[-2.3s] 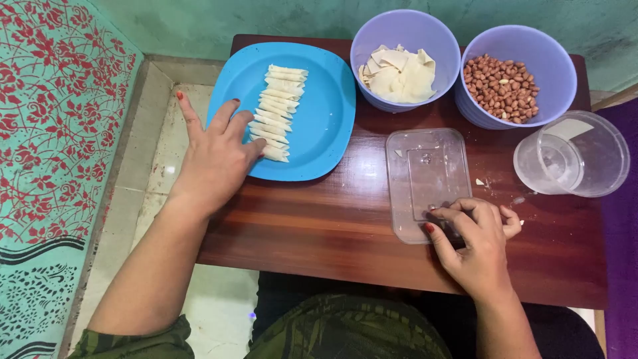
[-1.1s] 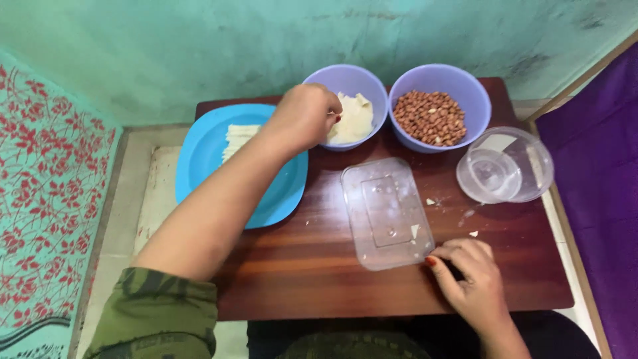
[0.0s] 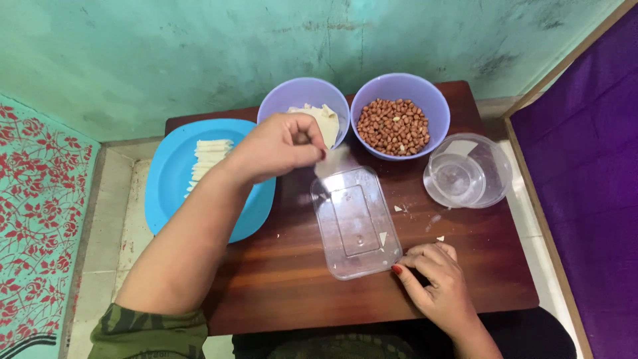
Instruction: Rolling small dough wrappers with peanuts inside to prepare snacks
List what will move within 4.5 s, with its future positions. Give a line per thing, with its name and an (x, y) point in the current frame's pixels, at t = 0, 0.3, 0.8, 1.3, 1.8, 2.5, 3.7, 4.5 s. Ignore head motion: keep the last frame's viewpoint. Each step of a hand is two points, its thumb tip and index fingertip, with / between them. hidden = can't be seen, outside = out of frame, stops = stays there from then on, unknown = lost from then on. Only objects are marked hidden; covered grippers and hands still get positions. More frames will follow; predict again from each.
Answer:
small pale dough wrapper: (330, 163) (338, 193) (364, 230) (349, 224) (346, 220) (349, 219) (351, 221) (344, 222)
left hand: (316, 155)/(317, 153) (331, 185)/(332, 183) (339, 254)/(356, 228) (324, 246)/(341, 224) (326, 250)/(343, 230) (337, 256)/(345, 231) (337, 263)/(347, 241) (334, 250)/(339, 227)
right hand: (395, 270)/(398, 268) (397, 273)/(399, 269) (393, 272)/(394, 257) (371, 239)/(366, 223) (369, 230)/(352, 215) (382, 225)/(375, 201) (392, 142)/(388, 142) (353, 245)/(351, 237)

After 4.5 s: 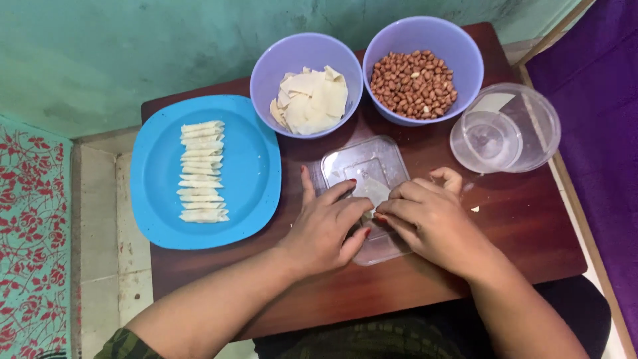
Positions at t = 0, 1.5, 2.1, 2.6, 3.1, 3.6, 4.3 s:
left hand: (364, 229)/(369, 204) (367, 211)/(365, 208) stops

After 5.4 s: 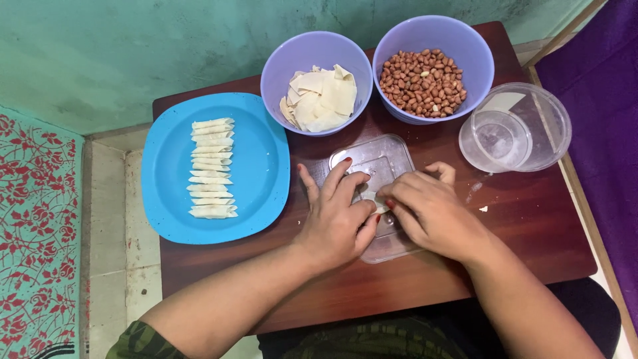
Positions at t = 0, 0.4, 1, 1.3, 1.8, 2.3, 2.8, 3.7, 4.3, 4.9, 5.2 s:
right hand: (390, 205)/(388, 202) (387, 220)/(395, 215) (384, 219)/(395, 216) (386, 216)/(394, 213) (383, 222)/(397, 218) (385, 217)/(397, 217) (383, 220)/(395, 217) (385, 217)/(394, 214) stops

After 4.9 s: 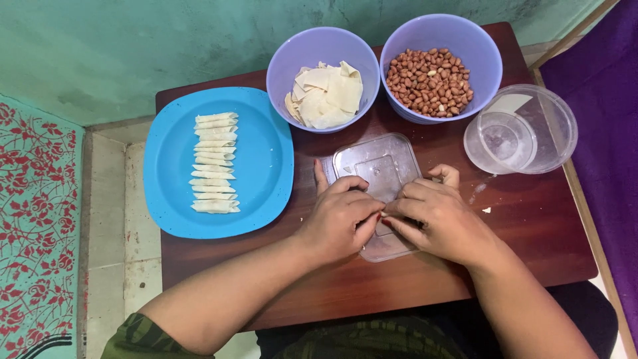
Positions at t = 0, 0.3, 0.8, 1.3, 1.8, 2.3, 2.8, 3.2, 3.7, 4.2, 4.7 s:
small pale dough wrapper: (383, 213) (381, 213) (378, 212) (370, 204) (278, 164) (205, 195) (209, 194) stops
left hand: (377, 211)/(380, 208) (382, 214)/(380, 210) (370, 212)/(363, 211) (355, 209)/(351, 208) (259, 177)/(268, 170) (196, 199)/(197, 191) (199, 194)/(200, 188) (200, 191)/(202, 187) (199, 189)/(202, 184) (199, 179)/(196, 170) (278, 107)/(279, 107)
right hand: (389, 219)/(396, 215) (388, 217)/(394, 212) (387, 215)/(386, 207) (390, 210)/(386, 207) (387, 210)/(385, 209) (381, 212)/(380, 210) (379, 214)/(378, 209) (377, 215)/(378, 211) (378, 215)/(380, 209) (381, 212)/(382, 208) (379, 209)/(394, 209)

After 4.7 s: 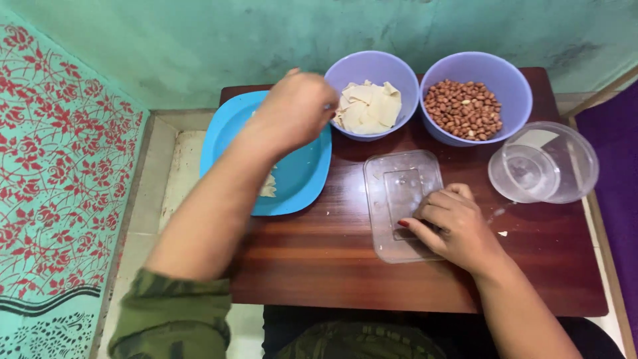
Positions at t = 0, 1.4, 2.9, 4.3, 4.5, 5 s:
left hand: (328, 114)/(329, 114) (380, 94)/(378, 102) (384, 233)/(378, 237) (403, 270)/(422, 223) stops
right hand: (403, 218)/(417, 222) (411, 218)/(422, 217) (429, 209)/(411, 217) (509, 106)/(506, 85) (508, 115)/(500, 106) (562, 123)/(561, 96)

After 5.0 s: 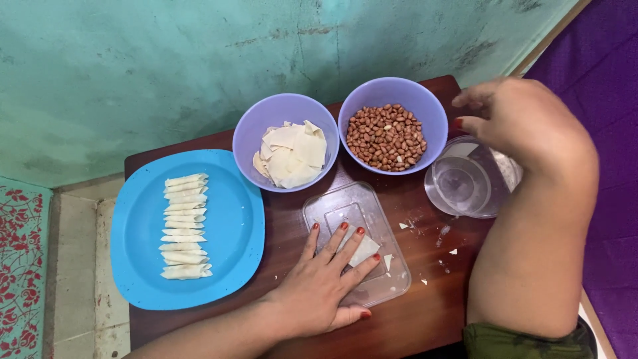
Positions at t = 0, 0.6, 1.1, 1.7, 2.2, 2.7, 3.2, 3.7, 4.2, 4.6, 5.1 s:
left hand: (367, 312)/(376, 256) (367, 313)/(377, 258) (368, 314)/(376, 260) (334, 273)/(337, 249) (357, 276)/(352, 269) (352, 269)/(348, 263) (354, 277)/(349, 269) (350, 266)/(348, 265) (350, 268)/(344, 265) (356, 277)/(348, 265) (353, 272)/(349, 264)
right hand: (473, 132)/(466, 104) (419, 134)/(406, 114) (410, 125)/(405, 123) (400, 234)/(382, 235) (363, 262)/(362, 263) (373, 269)/(362, 266) (368, 278)/(362, 265) (373, 274)/(364, 266) (370, 271)/(366, 267) (367, 269)/(364, 265) (365, 268)/(365, 265)

